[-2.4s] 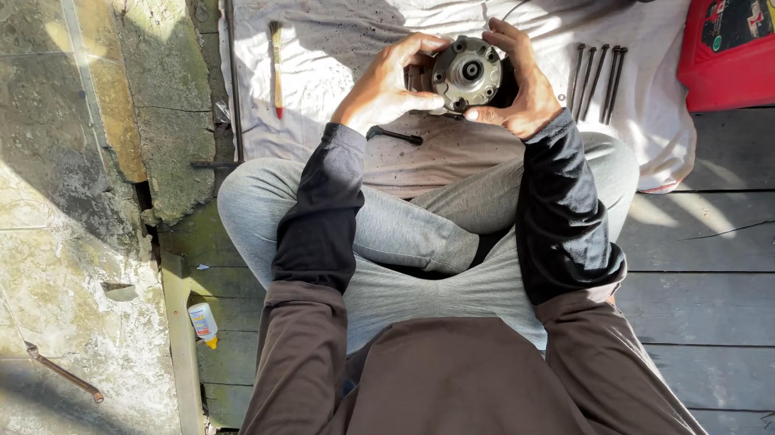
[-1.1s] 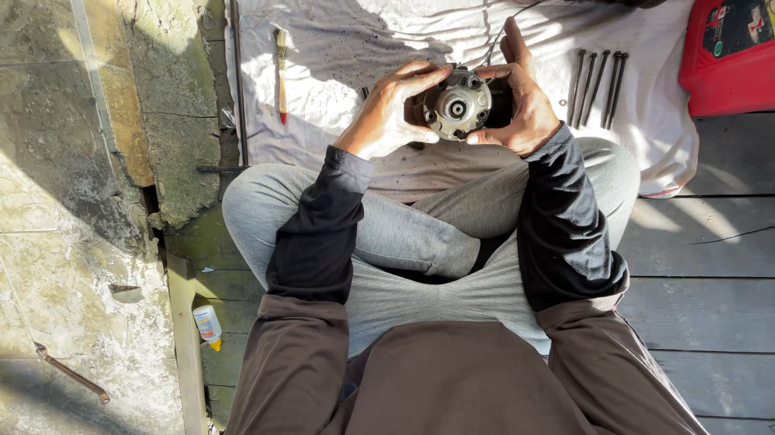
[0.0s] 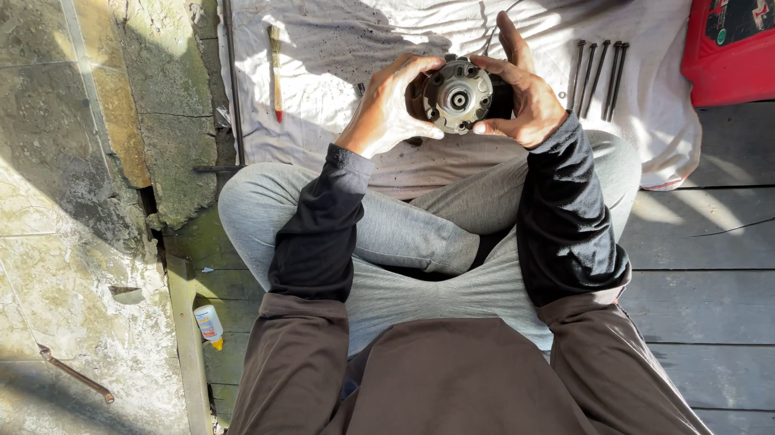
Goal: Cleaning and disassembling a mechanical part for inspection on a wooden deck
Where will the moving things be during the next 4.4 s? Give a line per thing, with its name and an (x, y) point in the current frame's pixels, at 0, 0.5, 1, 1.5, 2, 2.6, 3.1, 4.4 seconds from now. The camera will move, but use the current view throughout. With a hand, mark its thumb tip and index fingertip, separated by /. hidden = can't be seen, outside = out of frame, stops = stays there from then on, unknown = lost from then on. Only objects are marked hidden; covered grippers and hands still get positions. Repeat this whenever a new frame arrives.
metal compressor body: (460, 97) (465, 68) (457, 66) (444, 63) (441, 76) (446, 77) (446, 80) (452, 77)
round metal compressor cover: (458, 95) (477, 48) (476, 28) (492, 25) (483, 37) stops
left hand: (438, 135)/(440, 62) (468, 85)/(450, 26) (456, 95)/(417, 35) (453, 89)/(408, 34) (440, 83)/(404, 36) (440, 81)/(412, 41) (443, 77)/(407, 45) (454, 71)/(417, 35)
right hand: (473, 134)/(471, 61) (470, 100)/(505, 2) (459, 73)/(494, 9) (483, 72)/(501, 16) (507, 42)/(482, 36) (507, 53)/(488, 37) (494, 43)/(476, 42) (496, 41)/(502, 8)

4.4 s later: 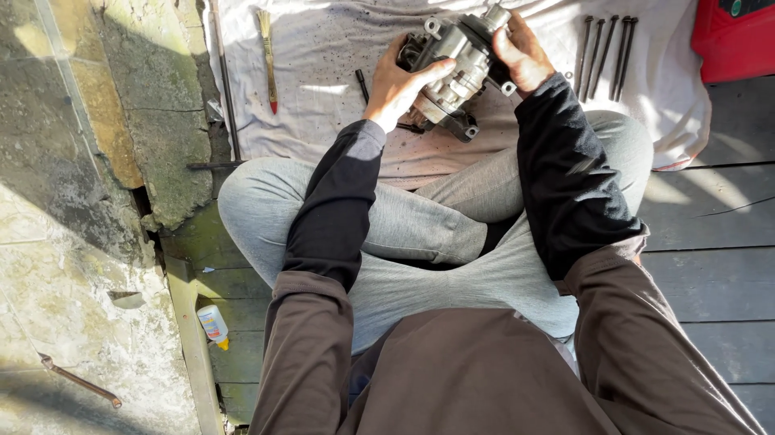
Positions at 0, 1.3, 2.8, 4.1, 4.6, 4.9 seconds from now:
round metal compressor cover: (483, 34) (461, 61) (448, 79) (441, 72) (437, 77) (414, 45)
left hand: (450, 73)/(411, 34) (419, 73)/(421, 32) (455, 99)/(460, 63) (452, 88)/(447, 41) (451, 95)/(446, 55) (383, 38)/(405, 26)
right hand: (492, 40)/(498, 2) (432, 110)/(463, 32) (451, 114)/(456, 35) (449, 126)/(463, 44) (444, 129)/(461, 44) (443, 125)/(459, 48)

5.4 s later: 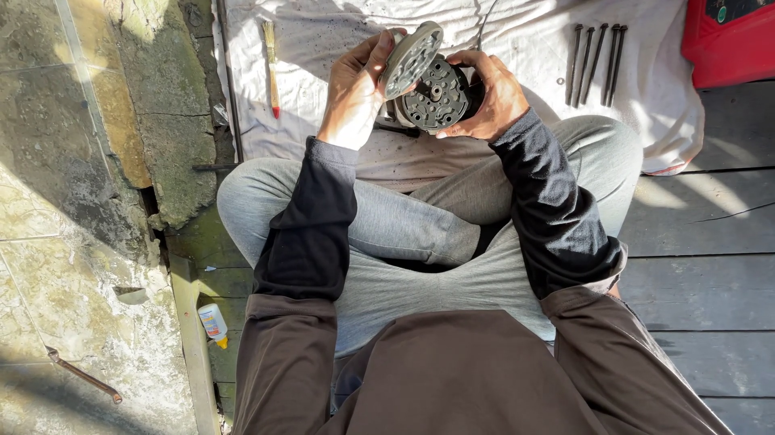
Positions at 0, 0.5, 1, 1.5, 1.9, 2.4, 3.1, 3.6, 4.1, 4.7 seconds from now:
metal compressor body: (436, 97) (436, 95) (443, 99) (445, 99) (445, 98) (445, 99) (444, 99) (446, 96) (445, 87) (448, 83)
round metal compressor cover: (411, 59) (411, 63) (438, 85) (441, 89) (439, 91) (438, 92) (440, 93) (441, 90) (446, 58) (458, 39)
left hand: (382, 49)/(405, 39) (394, 52)/(401, 54) (450, 89)/(431, 53) (455, 103)/(442, 71) (454, 98)/(435, 75) (452, 98)/(434, 77) (454, 105)/(436, 84) (452, 100)/(436, 79) (452, 86)/(429, 16) (434, 71)/(410, 12)
right hand: (439, 132)/(453, 59) (438, 134)/(454, 59) (439, 138)/(457, 53) (440, 136)/(458, 53) (440, 135)/(456, 55) (442, 135)/(456, 53) (444, 134)/(455, 55) (443, 130)/(456, 53) (459, 111)/(465, 21) (474, 71)/(469, 13)

